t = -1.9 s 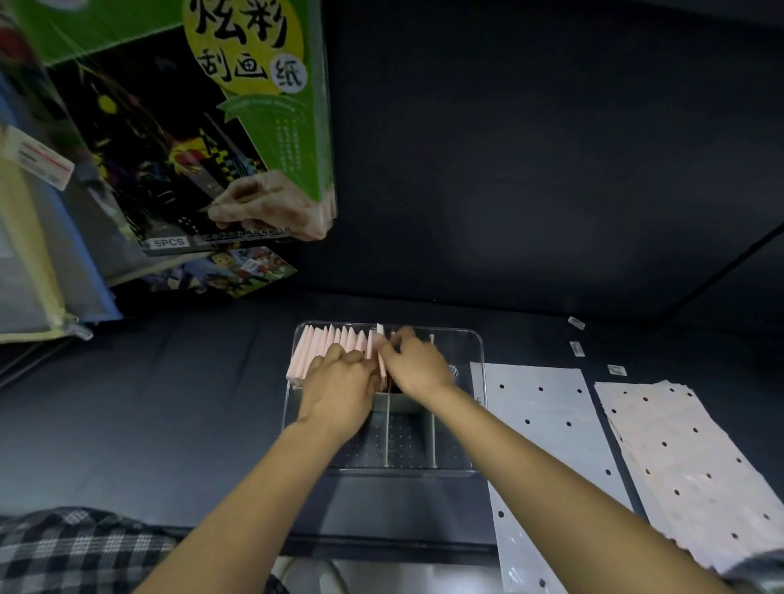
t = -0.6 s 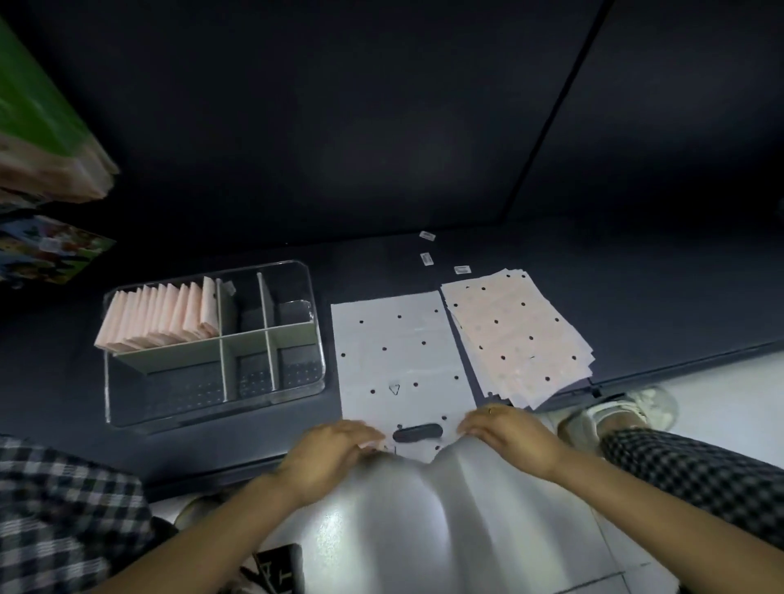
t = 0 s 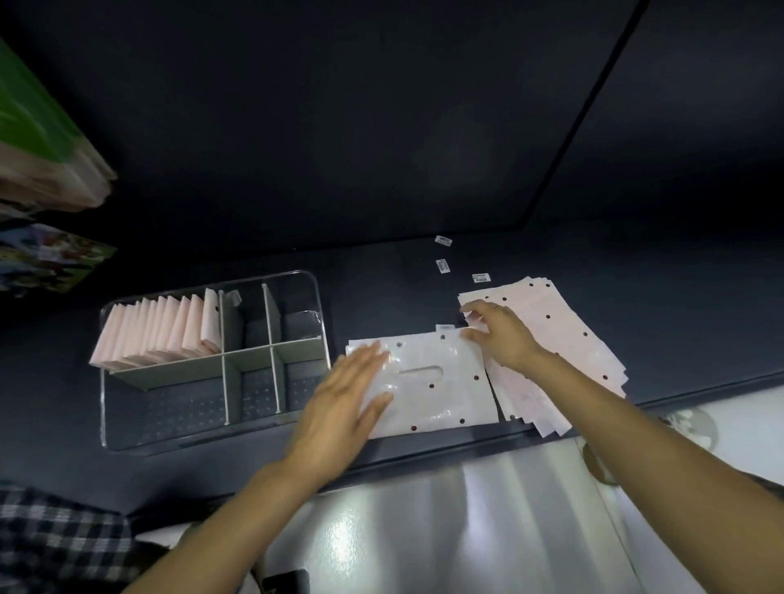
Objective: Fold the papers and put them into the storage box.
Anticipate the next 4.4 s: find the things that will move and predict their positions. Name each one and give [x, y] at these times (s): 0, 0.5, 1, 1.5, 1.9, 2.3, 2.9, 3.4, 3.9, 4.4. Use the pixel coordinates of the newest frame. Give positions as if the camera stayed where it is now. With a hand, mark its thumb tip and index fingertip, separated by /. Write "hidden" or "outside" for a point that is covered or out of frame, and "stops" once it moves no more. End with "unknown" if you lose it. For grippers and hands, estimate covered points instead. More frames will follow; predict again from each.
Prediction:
large pink dotted paper bag: [423, 382] [417, 379] [418, 381] [416, 383] [415, 379] [425, 418] [424, 411] [420, 410] [416, 422] [418, 446]
left hand: [391, 392]/[390, 346] [412, 486]/[402, 427] [393, 499]/[383, 425] [399, 459]/[389, 429] [407, 444]/[404, 421] [378, 424]/[393, 409] [409, 444]/[414, 396] [433, 480]/[435, 419] [413, 476]/[414, 472] [422, 471]/[425, 469]
right hand: [464, 328]/[462, 313] [425, 462]/[425, 419] [458, 471]/[455, 420] [457, 446]/[453, 421] [458, 427]/[458, 423] [457, 410]/[457, 403] [438, 379]/[444, 385] [426, 392]/[429, 371] [424, 412]/[436, 397] [445, 433]/[453, 453]

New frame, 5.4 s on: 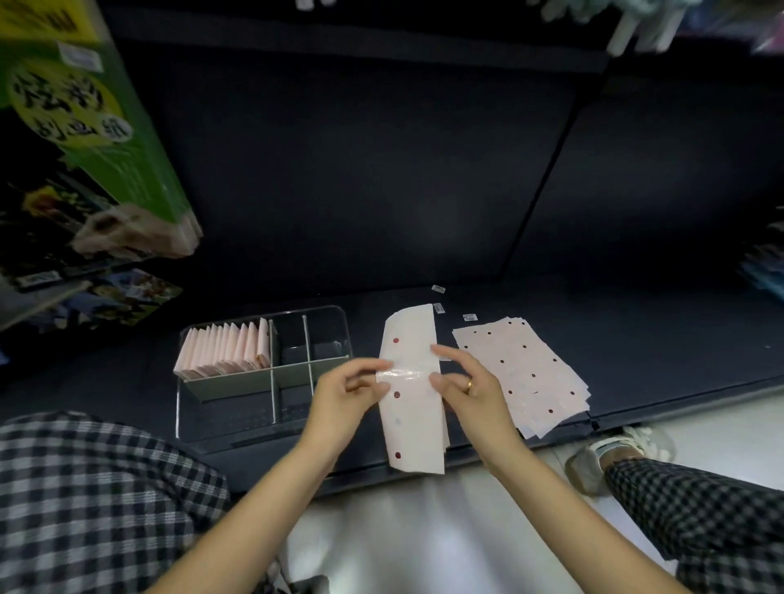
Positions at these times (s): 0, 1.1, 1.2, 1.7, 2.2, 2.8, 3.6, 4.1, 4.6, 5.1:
pink dotted paper bag: [263, 343] [263, 343] [263, 343] [263, 343] [244, 336] hidden hidden hidden hidden hidden
large pink dotted paper bag: [412, 387] [356, 376] [335, 373] [310, 324] [273, 332] [260, 334] [264, 343] stops
pink dotted paper bag: [524, 371] [524, 371] [524, 371] [524, 371] [524, 371] [524, 371] [524, 371] [504, 371] [446, 394] [439, 393]
left hand: [387, 386]/[391, 363] [349, 364]/[362, 369] [334, 366]/[346, 368] [264, 342]/[266, 344] [237, 345]/[246, 349] [250, 350]/[260, 345] [367, 386]/[358, 365] [460, 415]/[463, 383] [427, 420]/[430, 420] [426, 430]/[394, 381]
right hand: [431, 375]/[432, 345] [363, 338]/[353, 349] [346, 350]/[350, 356] [306, 330]/[306, 324] [280, 324]/[283, 330] [248, 336]/[267, 358] [506, 397]/[517, 375] [470, 398]/[479, 400] [469, 434]/[462, 410] [422, 376]/[423, 373]

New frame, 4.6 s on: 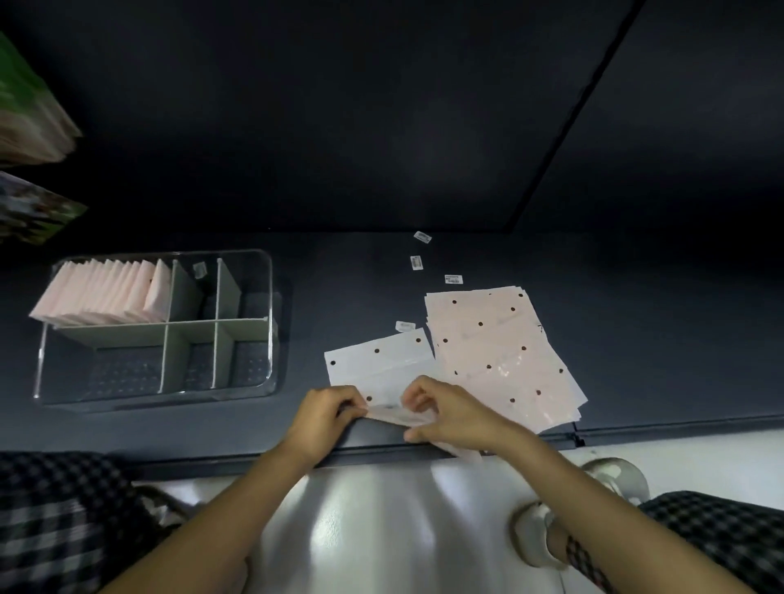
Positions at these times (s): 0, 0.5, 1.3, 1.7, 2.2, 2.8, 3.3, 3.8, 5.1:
pink dotted paper bag: [386, 382] [381, 378] [379, 370] [378, 374] [370, 379] [365, 386] [371, 404] [357, 444] [326, 415]
left hand: [360, 409]/[363, 409] [352, 423]/[322, 357] [376, 485]/[372, 418] [361, 431]/[349, 428] [356, 411]/[354, 392] [383, 444]/[362, 386] [348, 432]/[339, 425] [343, 455]/[341, 458] [306, 372]/[314, 389]
right hand: [403, 438]/[402, 406] [366, 352]/[373, 346] [402, 426]/[398, 413] [425, 419]/[426, 403] [410, 381]/[405, 384] [381, 362]/[384, 350] [372, 403]/[385, 377] [370, 427]/[375, 438] [338, 384]/[353, 397]

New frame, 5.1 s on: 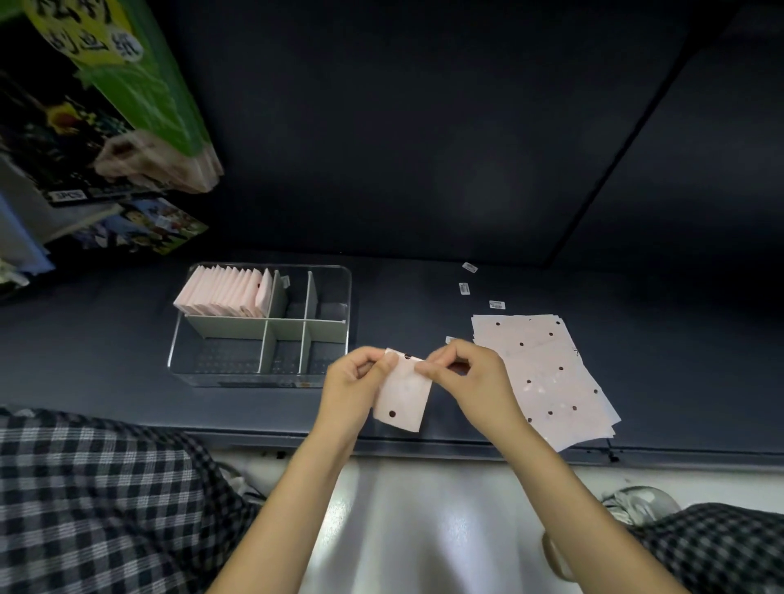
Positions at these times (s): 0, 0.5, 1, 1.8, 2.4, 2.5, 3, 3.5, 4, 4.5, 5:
pink dotted paper bag: [403, 392] [376, 363] [327, 350] [271, 343] [277, 338] [279, 352] stops
pink dotted paper bag: [545, 377] [545, 377] [545, 377] [545, 377] [545, 377] [545, 377] [528, 394] [455, 404] [444, 397] [437, 393] [438, 392]
left hand: [392, 354]/[400, 367] [367, 350]/[375, 354] [311, 339]/[316, 340] [262, 363]/[267, 352] [303, 361]/[307, 352] [352, 371]/[357, 362] [413, 437]/[417, 413] [407, 456]/[448, 423] [407, 405]/[403, 421] [399, 399]/[392, 380] [443, 457]/[430, 401]
right hand: [416, 366]/[429, 376] [381, 341]/[389, 353] [334, 347]/[331, 354] [280, 349]/[269, 357] [467, 378]/[466, 367] [503, 402]/[511, 384] [535, 416]/[533, 415] [448, 425]/[439, 427] [501, 374]/[478, 389] [475, 389]/[477, 401] [475, 382]/[481, 393]

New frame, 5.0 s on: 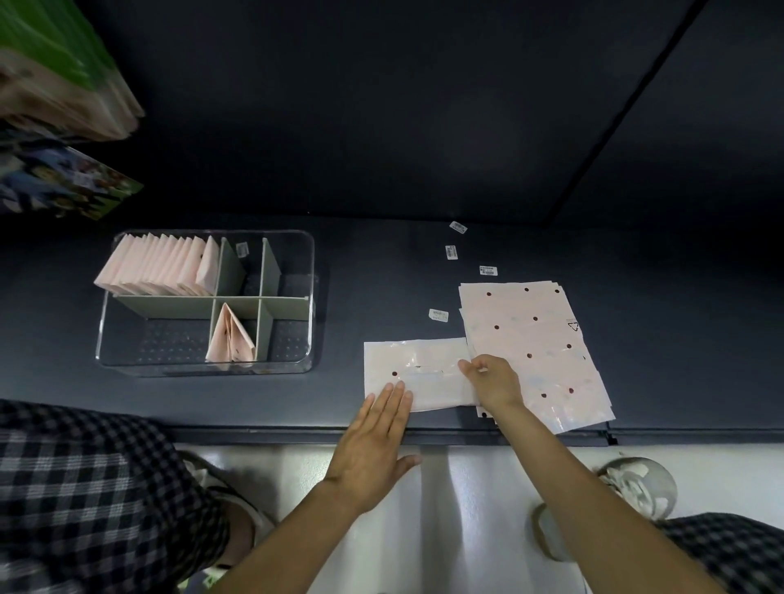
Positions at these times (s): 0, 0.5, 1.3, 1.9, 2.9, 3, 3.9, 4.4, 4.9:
left hand: [423, 448]/[408, 387] [426, 455]/[413, 392] [426, 459]/[421, 394] [380, 441]/[372, 422] [378, 371]/[372, 374] [378, 363]/[372, 366] [438, 429]/[426, 368] [428, 433]/[425, 375] [426, 421]/[421, 376]
right hand: [462, 360]/[468, 372] [460, 374]/[478, 364] [422, 439]/[433, 400] [483, 423]/[472, 405] [452, 387]/[459, 375] [457, 368]/[462, 371] [457, 348]/[466, 357] [407, 401]/[413, 359] [480, 396]/[458, 369]

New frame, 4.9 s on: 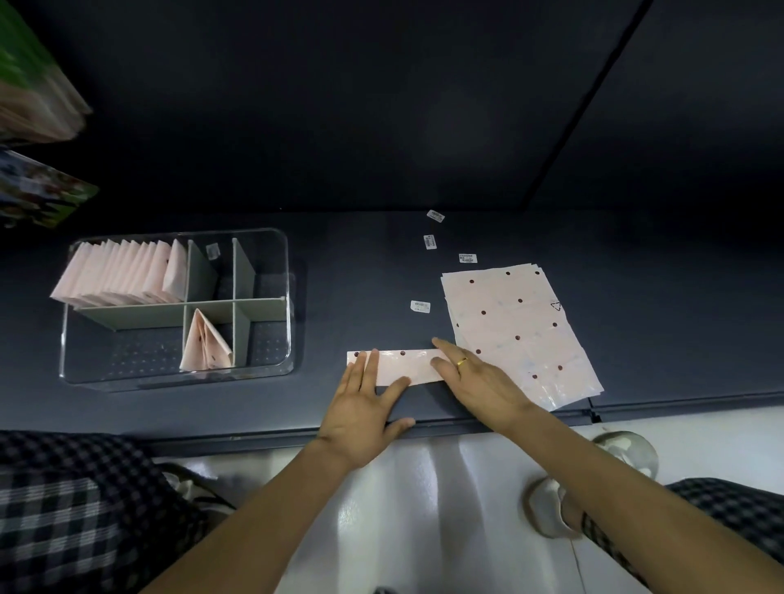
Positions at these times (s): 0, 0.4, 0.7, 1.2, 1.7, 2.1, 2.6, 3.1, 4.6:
pink dotted paper bag: [399, 366] [413, 350] [401, 372] [362, 361] [371, 392] [369, 410] [343, 414] [350, 387] [179, 330]
left hand: [413, 414]/[406, 369] [401, 357]/[399, 361] [400, 357]/[388, 384] [353, 346]/[371, 362] [341, 369]/[348, 364] [326, 343]/[343, 345] [338, 354]/[347, 367] [340, 382]/[333, 382] [180, 347]/[194, 337]
right hand: [466, 385]/[443, 359] [426, 336]/[425, 338] [414, 313]/[412, 312] [381, 352]/[377, 357] [381, 364]/[375, 349] [395, 360]/[377, 373] [393, 359]/[359, 354] [376, 343]/[366, 351] [201, 343]/[210, 356]

